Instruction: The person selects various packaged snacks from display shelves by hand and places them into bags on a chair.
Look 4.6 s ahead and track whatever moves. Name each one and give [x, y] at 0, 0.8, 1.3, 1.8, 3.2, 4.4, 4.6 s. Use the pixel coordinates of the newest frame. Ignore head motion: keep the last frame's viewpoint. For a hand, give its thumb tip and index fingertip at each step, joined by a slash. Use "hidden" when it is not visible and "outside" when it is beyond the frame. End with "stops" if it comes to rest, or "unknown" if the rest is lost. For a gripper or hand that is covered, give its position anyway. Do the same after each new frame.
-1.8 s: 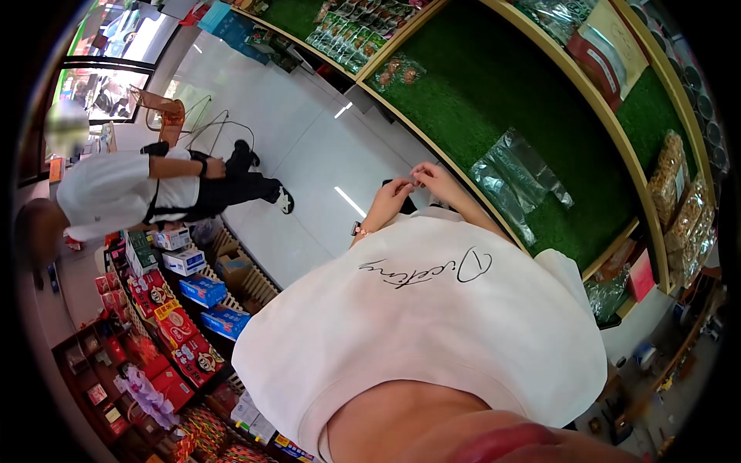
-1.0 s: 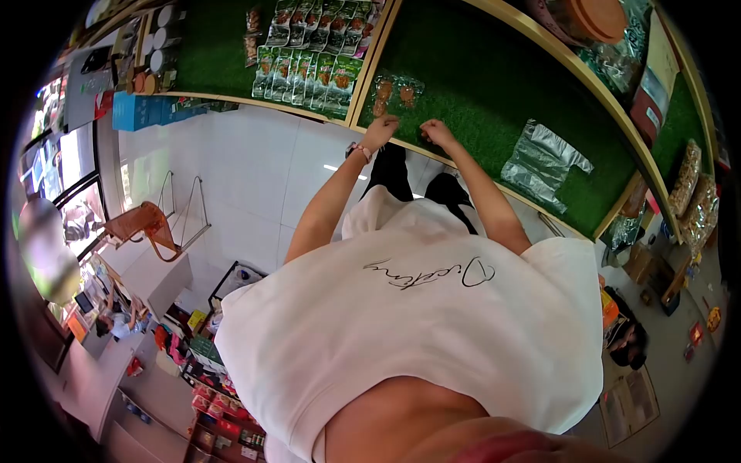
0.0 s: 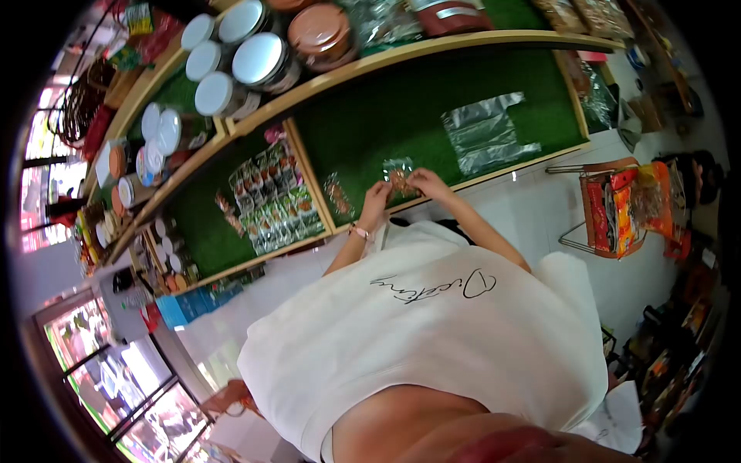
small clear-wrapped brown snack: [398, 177] [585, 219] [620, 226] [651, 217] hidden hidden hidden
clear plastic bag of brown snacks: [648, 199] [648, 199] [648, 199] [648, 199] [668, 209] [675, 207] [677, 205]
left hand: [388, 186]/[392, 189] [581, 212]/[575, 221] [619, 221]/[614, 229] [651, 210]/[647, 214] [687, 203]/[689, 205] [673, 204]/[675, 195] [669, 199]/[669, 195]
right hand: [408, 181]/[409, 181] [597, 227]/[589, 227] [625, 231]/[615, 235] [655, 220]/[649, 220] [680, 202]/[677, 198] [675, 205]/[673, 202] [669, 197]/[667, 192]

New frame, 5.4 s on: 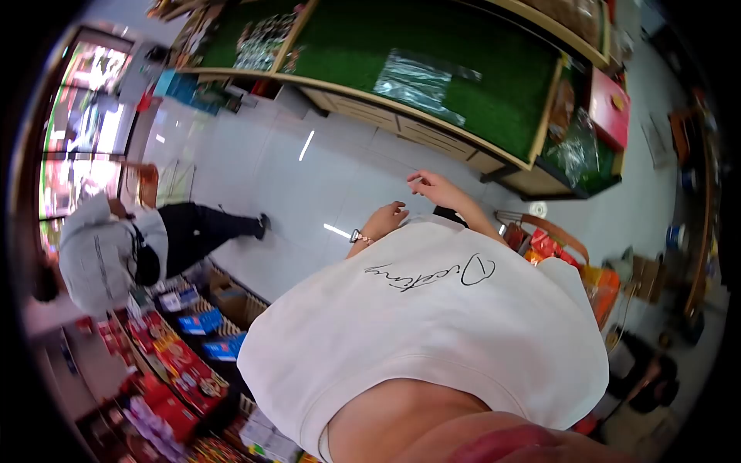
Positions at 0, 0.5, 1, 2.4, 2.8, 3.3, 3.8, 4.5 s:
small clear-wrapped brown snack: [294, 53] [294, 53] [294, 53] [296, 52] [301, 43] [336, 39] [336, 48] [366, 98]
left hand: [407, 213]/[402, 206] [365, 164]/[363, 163] [328, 77]/[326, 78] [293, 56]/[295, 58] [292, 48]/[297, 48] [317, 34]/[320, 44] [323, 48]/[323, 58] [353, 102]/[347, 109]
right hand: [413, 185]/[410, 180] [356, 132]/[354, 133] [331, 49]/[330, 53] [300, 52]/[303, 55] [302, 48]/[303, 51] [336, 44]/[338, 47] [336, 56]/[337, 60] [358, 104]/[351, 110]

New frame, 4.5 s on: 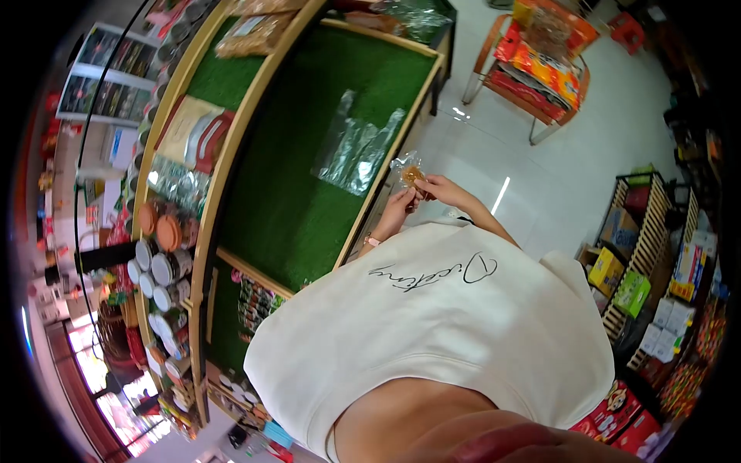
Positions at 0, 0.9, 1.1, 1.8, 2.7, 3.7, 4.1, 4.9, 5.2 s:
small clear-wrapped brown snack: [410, 174] [550, 78] [550, 39] [541, 13] [573, 3] hidden hidden hidden hidden
left hand: [411, 189]/[418, 197] [546, 90]/[544, 104] [548, 50]/[547, 64] [540, 20]/[538, 28] outside [546, 1]/[543, 1] [548, 53]/[546, 53] [537, 119]/[530, 117] [468, 166]/[463, 164]
right hand: [418, 181]/[420, 192] [556, 89]/[546, 98] [557, 52]/[548, 59] [546, 26]/[541, 32] [572, 6]/[571, 10] [555, 12]/[556, 15] [545, 35]/[547, 40] [528, 109]/[532, 116] [451, 163]/[456, 166]

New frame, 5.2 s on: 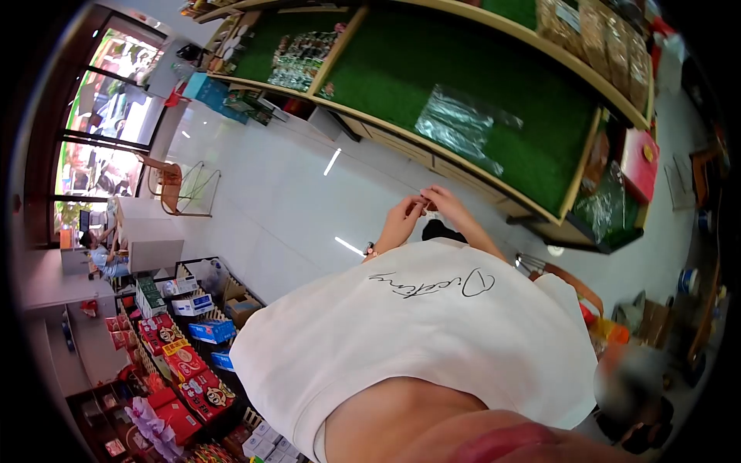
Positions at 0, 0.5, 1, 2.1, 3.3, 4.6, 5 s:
small clear-wrapped brown snack: [328, 90] [328, 90] [328, 90] [326, 89] [309, 72] [372, 207] [482, 243]
left hand: [420, 206]/[423, 203] [337, 147]/[341, 147] [274, 110]/[279, 111] [319, 83]/[322, 85] [300, 67]/[294, 74] [356, 194]/[346, 196] [473, 229]/[458, 230]
right hand: [425, 191]/[423, 197] [346, 121]/[353, 128] [290, 102]/[294, 108] [326, 84]/[341, 88] [311, 63]/[314, 65] [353, 207]/[343, 194] [470, 240]/[457, 226]

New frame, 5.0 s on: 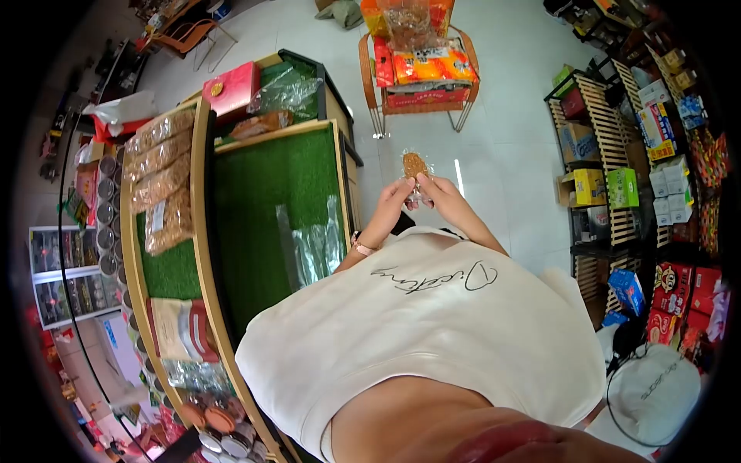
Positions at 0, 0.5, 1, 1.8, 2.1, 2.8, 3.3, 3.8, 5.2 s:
small clear-wrapped brown snack: [415, 167] [376, 108] [391, 61] hidden hidden hidden hidden hidden hidden
clear plastic bag of brown snacks: [412, 21] [412, 21] [412, 21] [407, 29] [404, 32] [410, 38] [328, 31] [232, 101] [219, 127]
left hand: [411, 182]/[421, 193] [371, 123]/[379, 133] [387, 75]/[394, 81] outside outside [370, 19]/[375, 26] [290, 13]/[297, 18] [221, 72]/[232, 68] [275, 84]/[280, 83]
right hand: [423, 176]/[418, 196] [377, 122]/[377, 135] [393, 72]/[391, 79] outside/[422, 1] outside outside/[409, 0] outside [182, 64]/[186, 68] [349, 59]/[353, 61]

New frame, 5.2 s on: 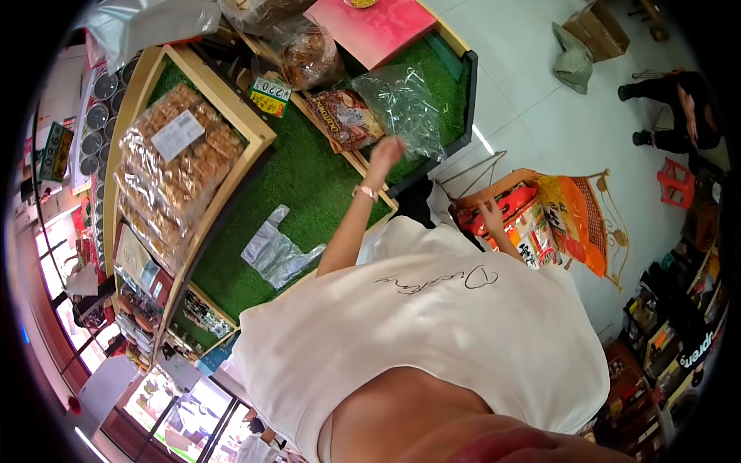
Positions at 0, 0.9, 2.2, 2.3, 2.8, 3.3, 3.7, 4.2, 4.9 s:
left hand: [394, 142]/[402, 141] [369, 314]/[372, 304] outside outside outside outside outside outside [288, 362]/[290, 359]
right hand: [479, 202]/[480, 204] [494, 264]/[496, 260] [406, 321]/[409, 315] [399, 321]/[402, 316] [324, 305]/[329, 303] [286, 318]/[289, 311] [283, 306]/[287, 302] [270, 312]/[273, 309] [279, 319]/[282, 315]

